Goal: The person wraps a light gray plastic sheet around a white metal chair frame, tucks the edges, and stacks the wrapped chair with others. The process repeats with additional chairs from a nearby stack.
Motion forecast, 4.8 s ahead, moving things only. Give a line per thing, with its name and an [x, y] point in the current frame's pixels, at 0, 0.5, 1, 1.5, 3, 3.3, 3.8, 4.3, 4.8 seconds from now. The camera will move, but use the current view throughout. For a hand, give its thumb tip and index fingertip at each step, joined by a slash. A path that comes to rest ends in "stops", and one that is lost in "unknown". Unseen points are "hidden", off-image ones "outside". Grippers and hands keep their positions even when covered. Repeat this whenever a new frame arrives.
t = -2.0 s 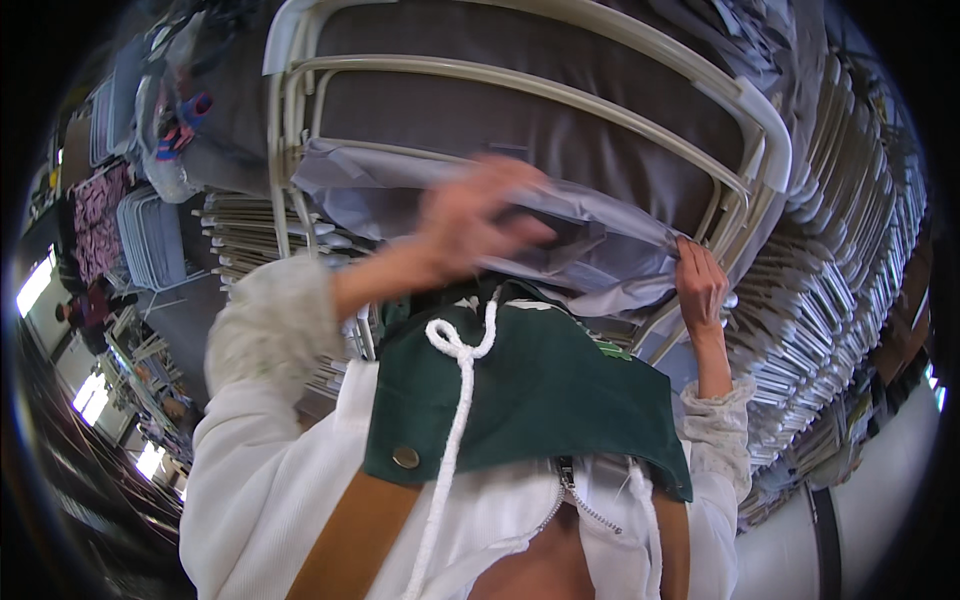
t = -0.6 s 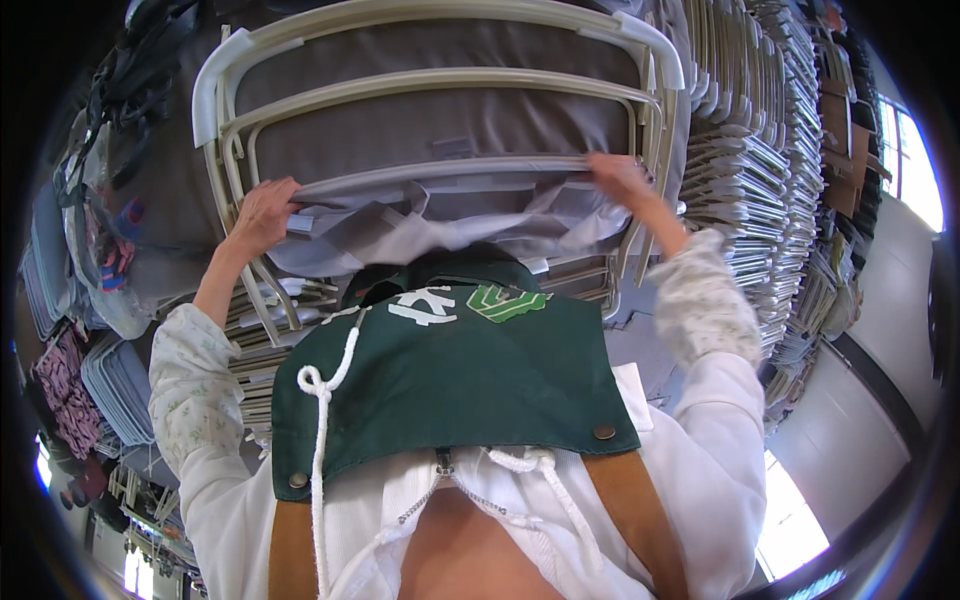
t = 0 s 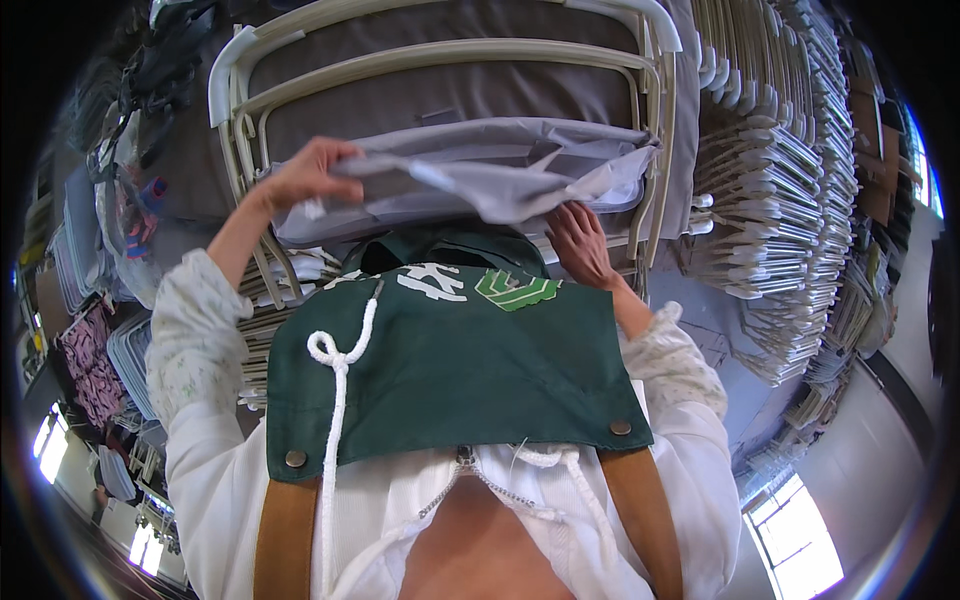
white metal folding frame: [442, 123] [438, 88] [443, 72] [435, 97] [449, 110] [449, 110] [449, 110] [449, 110] [456, 98]
light gray fabric cover: [465, 180] [461, 128] [448, 127] [417, 138] [417, 134] [414, 136] [455, 139] [457, 140] [497, 127]
left hand: [363, 198]/[368, 181] [336, 92]/[334, 85] [338, 96]/[335, 90] [340, 110]/[336, 99] [331, 91]/[329, 91] [334, 112]/[334, 109] [425, 102]/[425, 99] [428, 105]/[430, 96] [417, 108]/[417, 100]
right hand: [552, 237]/[541, 217] [572, 133]/[563, 119] [555, 91]/[553, 80] [378, 101]/[402, 108] [515, 57]/[494, 48] [505, 76]/[485, 67] [554, 91]/[535, 76] [508, 95]/[481, 90] [619, 78]/[612, 80]

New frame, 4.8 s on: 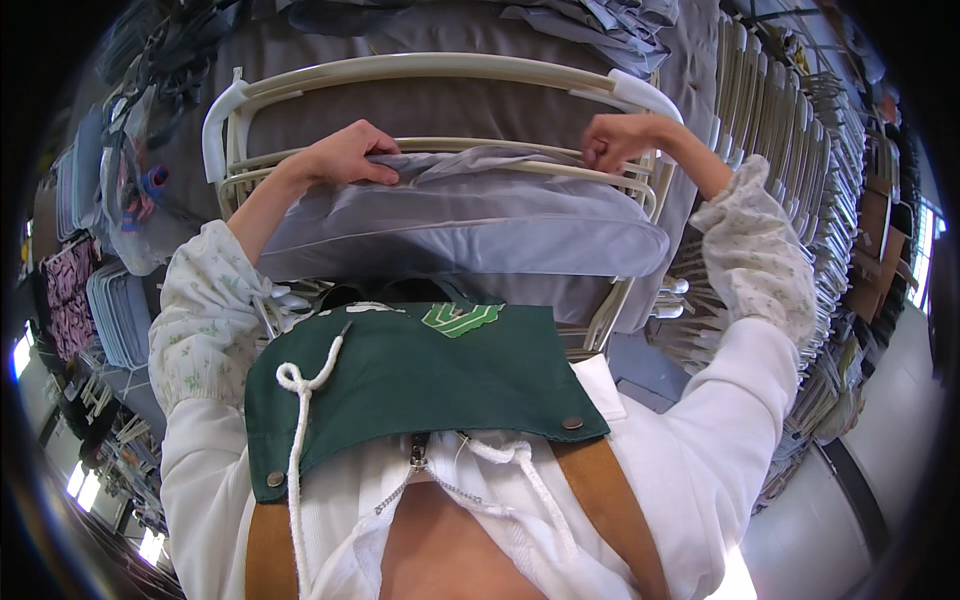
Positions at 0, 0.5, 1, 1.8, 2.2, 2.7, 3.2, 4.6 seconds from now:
white metal folding frame: [442, 157] [453, 168] [469, 166] [488, 184] [490, 186] [495, 189] [495, 189] [404, 170]
light gray fabric cover: [465, 213] [474, 219] [467, 215] [520, 229] [512, 226] [509, 222] [545, 233] [385, 235]
left hand: [392, 182]/[395, 169] [371, 189]/[382, 169] [519, 272]/[540, 251] [524, 213]/[523, 197] [521, 207]/[521, 192] [584, 289]/[602, 275] [640, 207]/[631, 203] [304, 178]/[319, 190]
right hand: [604, 175]/[597, 174] [570, 179]/[556, 181] [626, 160]/[623, 152] [621, 191]/[612, 188] [612, 219]/[608, 215] [649, 218]/[640, 208] [654, 259]/[657, 250] [347, 155]/[378, 158]

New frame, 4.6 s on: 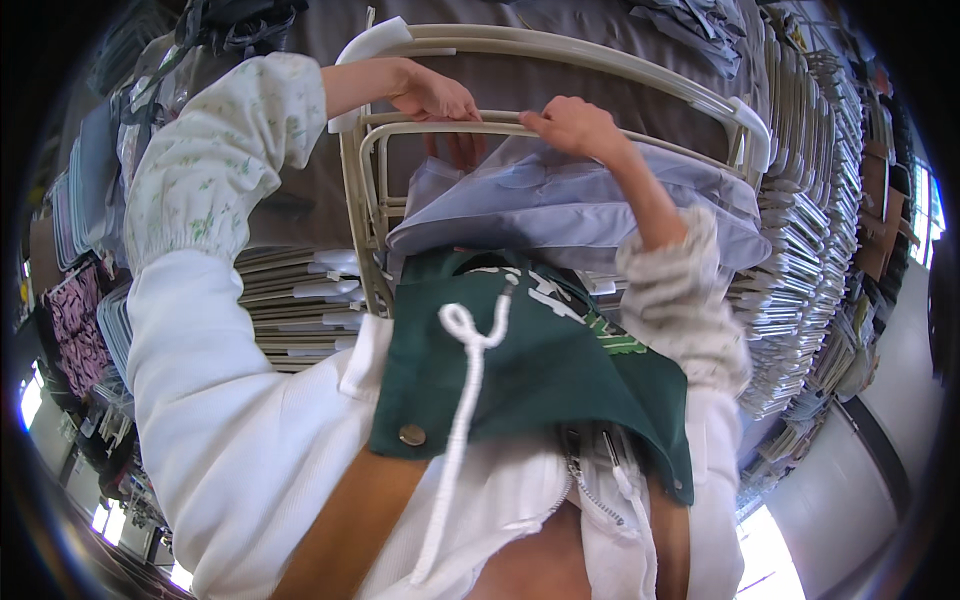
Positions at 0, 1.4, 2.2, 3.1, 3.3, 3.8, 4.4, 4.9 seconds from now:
light gray fabric cover: [562, 202] [540, 182] [540, 193] [507, 218] [516, 189] [548, 196] [594, 206] [570, 166]
left hand: [472, 137]/[480, 153] [374, 123]/[379, 112] [360, 175]/[375, 165] [388, 198]/[373, 171] [382, 198]/[373, 179] [365, 164]/[370, 142] [409, 168]/[397, 109] [551, 127]/[542, 122]
right hand: [527, 117]/[545, 126] [523, 191]/[515, 167] [517, 120]/[518, 104] [436, 172]/[389, 185] [471, 214]/[443, 216] [401, 172]/[410, 157] [708, 181]/[716, 166] [713, 94]/[700, 81]

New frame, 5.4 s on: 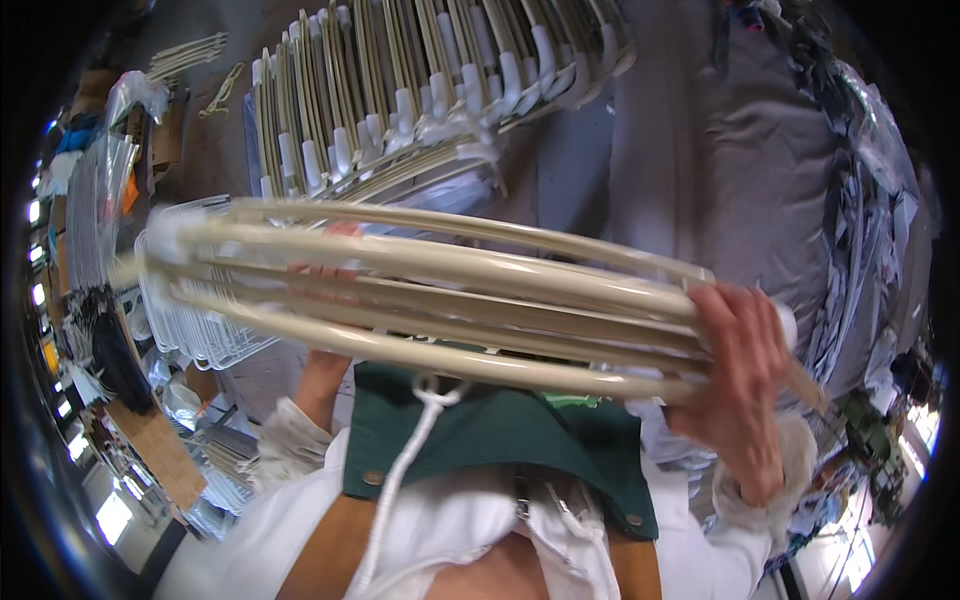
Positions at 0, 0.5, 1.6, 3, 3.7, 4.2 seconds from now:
white metal folding frame: [458, 292] [402, 264] [399, 160] hidden hidden hidden
white metal folding frame: hidden hidden [485, 350] [494, 520] [656, 385] [746, 249]
left hand: [378, 274]/[363, 234] [376, 274]/[362, 262] [349, 207]/[352, 197] [561, 380]/[591, 379] [648, 185]/[632, 172] [755, 111]/[728, 82]
right hand: [679, 381]/[698, 291] [437, 228]/[417, 205] [456, 338]/[459, 343] [413, 571]/[441, 579] [649, 557]/[661, 549] [785, 355]/[788, 346]

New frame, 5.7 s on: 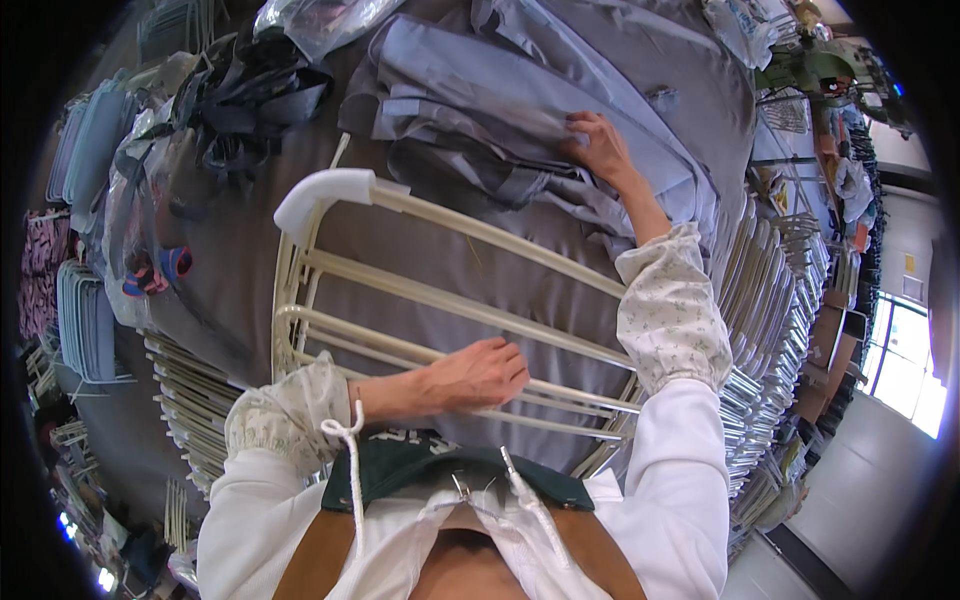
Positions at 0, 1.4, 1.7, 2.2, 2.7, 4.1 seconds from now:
white metal folding frame: [465, 330] [499, 423] stops
light gray fabric cover: [518, 112] [471, 474] [468, 460] [456, 463] [466, 480] [467, 431]
left hand: [502, 394]/[512, 380] [418, 426]/[393, 399] [442, 426]/[419, 399] [336, 423]/[333, 413] [350, 433]/[359, 420] [330, 342]/[316, 330]
right hand: [568, 136]/[567, 129] [562, 447]/[565, 448] [512, 434]/[521, 432] [541, 494]/[540, 483] [572, 504]/[567, 500] [610, 410]/[631, 398]

